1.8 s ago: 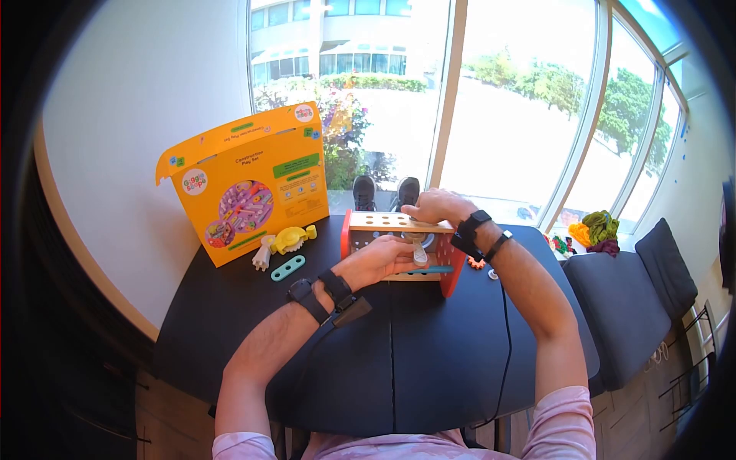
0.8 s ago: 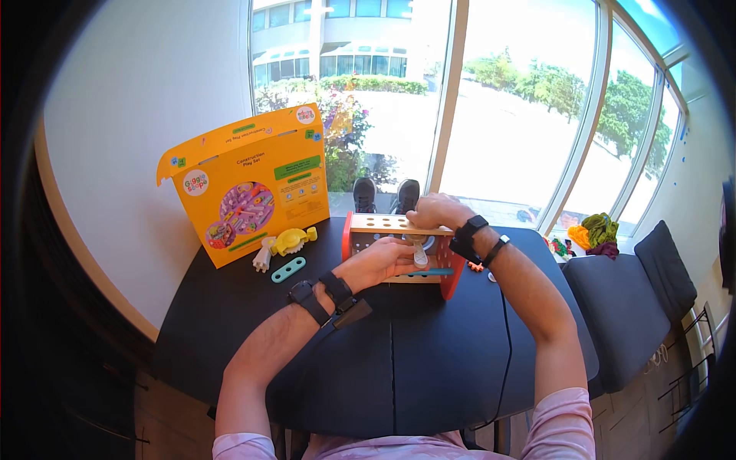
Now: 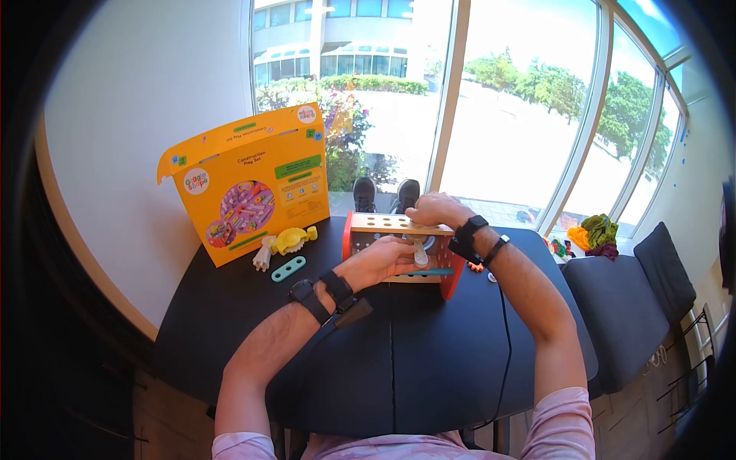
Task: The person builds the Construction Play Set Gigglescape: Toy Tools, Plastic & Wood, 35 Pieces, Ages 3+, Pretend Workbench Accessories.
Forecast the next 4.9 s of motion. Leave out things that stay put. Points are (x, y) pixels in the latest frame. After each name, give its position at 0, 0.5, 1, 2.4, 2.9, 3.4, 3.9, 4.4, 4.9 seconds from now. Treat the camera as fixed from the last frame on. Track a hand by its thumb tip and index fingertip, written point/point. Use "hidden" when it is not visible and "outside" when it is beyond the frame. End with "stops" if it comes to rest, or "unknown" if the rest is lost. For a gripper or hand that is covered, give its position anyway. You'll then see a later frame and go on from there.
white toy wrench: (420, 251) (420, 250) (419, 251) (420, 250) (420, 251) (420, 251) (417, 257) (411, 231) (467, 224)
left hand: (415, 244)/(423, 246) (415, 244)/(423, 246) (415, 243)/(423, 246) (414, 242)/(423, 244) (415, 242)/(424, 243) (416, 243)/(425, 245) (414, 257)/(422, 257) (403, 235)/(417, 228) (418, 242)/(418, 209)
right hand: (404, 209)/(423, 215) (404, 212)/(421, 214) (405, 208)/(421, 213) (402, 212)/(423, 215) (405, 211)/(425, 215) (407, 215)/(422, 218) (404, 210)/(431, 218) (425, 248)/(409, 242) (480, 243)/(471, 233)

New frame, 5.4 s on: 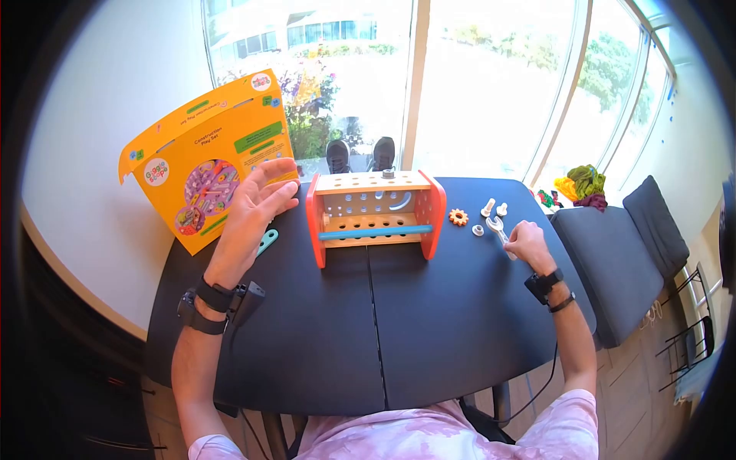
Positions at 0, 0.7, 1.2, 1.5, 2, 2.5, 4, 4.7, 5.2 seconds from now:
wooden toy workbench with red sides: (375, 213) (374, 211) (367, 200) (366, 204) stops
gray toy screw: (389, 174) (388, 173) (388, 189) (388, 211) (386, 227) stops
orange gear: (458, 217) (458, 217) (458, 217) (458, 217) (458, 217) (458, 217) (458, 217) (449, 205) (382, 274)
long white bolt: (488, 208) (488, 208) (488, 208) (488, 208) (488, 208) (488, 208) hidden (481, 211) (456, 244)
left hand: (292, 185)/(293, 163) (316, 181)/(320, 203) (316, 233)/(313, 203) (316, 250)/(310, 229) (316, 259)/(304, 238) (296, 256)/(289, 232) (271, 215)/(264, 209) (330, 244)/(325, 236) (368, 269)/(373, 262)
right hand: (507, 247)/(512, 245) (440, 173)/(430, 204) (427, 219)/(429, 207) (423, 239)/(428, 217) (419, 247)/(424, 221) (442, 242)/(441, 224) (464, 197)/(465, 201) (459, 215)/(457, 211) (403, 293)/(403, 279)

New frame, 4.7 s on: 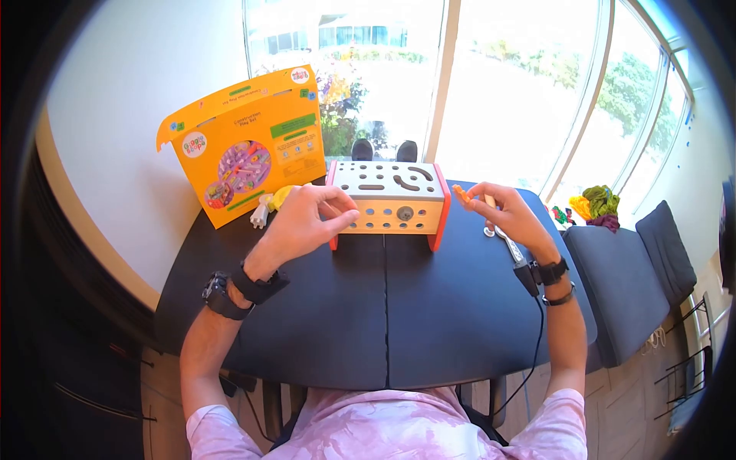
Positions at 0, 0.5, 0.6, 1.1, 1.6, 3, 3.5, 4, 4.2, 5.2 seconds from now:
orange gear: (462, 195) (399, 244) (393, 241) (365, 218) (370, 213) stops
long white bolt: (490, 201) (467, 229) (462, 234) (439, 260) (389, 234) (373, 229) (372, 232) (369, 219) stops
left hand: (355, 217)/(351, 212) (387, 240)/(391, 237) (379, 238)/(382, 234) (353, 221)/(353, 211) (360, 211)/(361, 203) (358, 216)/(356, 207) (359, 216)/(356, 206) (359, 215)/(355, 206) (359, 214)/(354, 205) (343, 198)/(354, 178)
right hand: (471, 205)/(469, 204) (416, 264)/(417, 251) (420, 256)/(426, 236) (437, 267)/(430, 259) (380, 251)/(383, 235) (379, 250)/(386, 244) (374, 252)/(387, 244) (366, 224)/(382, 228) (366, 220)/(383, 225) (361, 216)/(375, 187)

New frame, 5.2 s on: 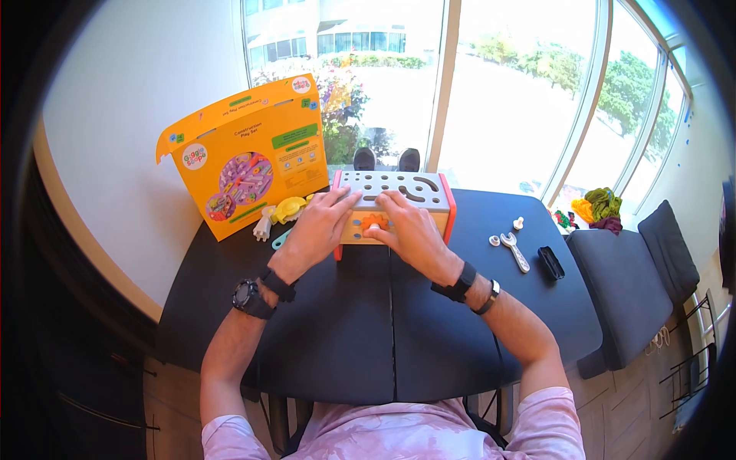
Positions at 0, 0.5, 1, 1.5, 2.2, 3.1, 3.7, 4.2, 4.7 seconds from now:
short white bolt: (519, 223) (519, 223) hidden hidden (529, 210) (538, 205) (508, 195) (459, 181) (436, 197)
right hand: (366, 230)/(380, 200) (377, 253)/(395, 238) (477, 214)/(485, 222) (509, 234)/(508, 228) (517, 223)/(517, 224) (543, 213)/(537, 208) (545, 232)/(546, 226) (454, 188)/(458, 183) (440, 199)/(444, 196)

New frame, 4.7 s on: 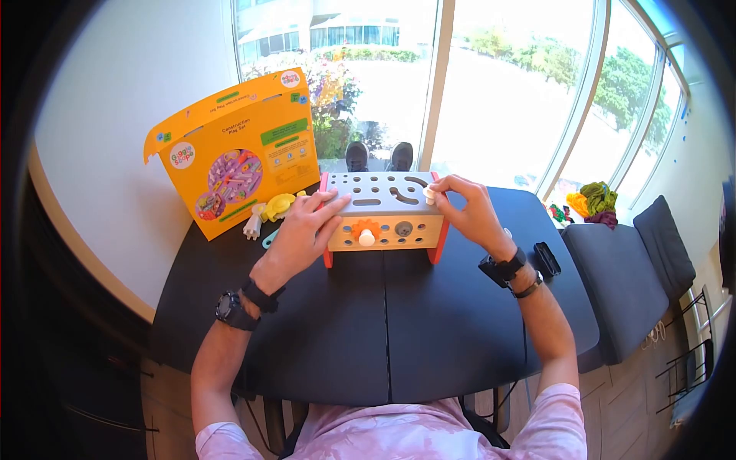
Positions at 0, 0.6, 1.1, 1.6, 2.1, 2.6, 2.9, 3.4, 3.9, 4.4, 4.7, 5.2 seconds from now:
yellow toy circular saw: (275, 208) (275, 208) (275, 208) (275, 208) (275, 208) (275, 208) (275, 208) (278, 206) (293, 150) (334, 148) (334, 154) (335, 156)
left hand: (336, 220)/(348, 197) (337, 220)/(348, 197) (336, 220)/(347, 196) (336, 220)/(348, 197) (336, 221)/(348, 196) (336, 221)/(348, 197) (310, 197)/(308, 166) (266, 226)/(253, 229) (285, 176)/(282, 184) (331, 173)/(336, 162) (331, 175)/(333, 163) (334, 180)/(331, 169)
right hand: (435, 196)/(438, 192) (427, 199)/(441, 195) (431, 196)/(443, 194) (434, 197)/(435, 190) (430, 199)/(437, 194) (433, 197)/(440, 186) (454, 192)/(459, 174) (445, 215)/(453, 176) (430, 228)/(436, 178) (431, 228)/(437, 179) (430, 227)/(436, 178) (444, 226)/(436, 178)

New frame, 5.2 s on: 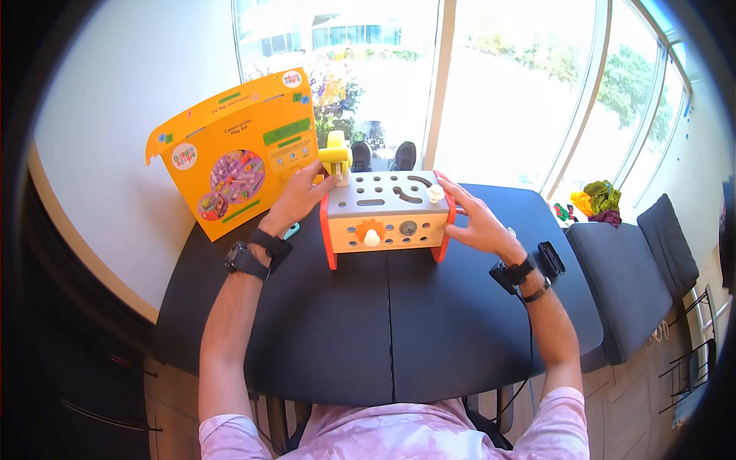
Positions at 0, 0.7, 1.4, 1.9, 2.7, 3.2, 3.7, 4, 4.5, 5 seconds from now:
gray toy screw: (408, 228) (433, 212) (430, 210) (430, 210) (430, 210) (430, 210) (430, 210) (430, 210) hidden hidden
orange gear: (370, 231) (410, 232) (406, 229) (406, 229) (406, 229) (406, 229) (406, 229) (402, 226) hidden hidden
long white bolt: (371, 238) (418, 235) (414, 231) (414, 231) (414, 231) (414, 231) (413, 235) hidden hidden hidden
short white bolt: (436, 193) (439, 173) stops
yellow toy circular saw: (337, 155) (370, 170) (368, 165) (369, 187) (370, 190) (368, 173) (367, 167) stops
teal three-hole plank: (292, 230) (292, 230) (285, 233) (282, 234) (283, 233) (284, 232) (284, 233) (285, 233) (292, 209) (363, 217)
left hand: (337, 179)/(333, 169) (356, 197)/(339, 187) (318, 206)/(317, 191) (279, 249)/(270, 237) (278, 246)/(272, 239) (279, 246)/(273, 239) (279, 246)/(273, 239) (279, 247)/(272, 240) (281, 225)/(284, 209) (356, 231)/(357, 209)
right hand: (448, 226)/(439, 178) (449, 199)/(428, 161) (442, 181)/(411, 137) (420, 223)/(400, 206) (414, 235)/(404, 225) (429, 213)/(406, 181) (423, 246)/(422, 245) (407, 253)/(400, 245) (408, 243)/(397, 216) (402, 231)/(392, 210)

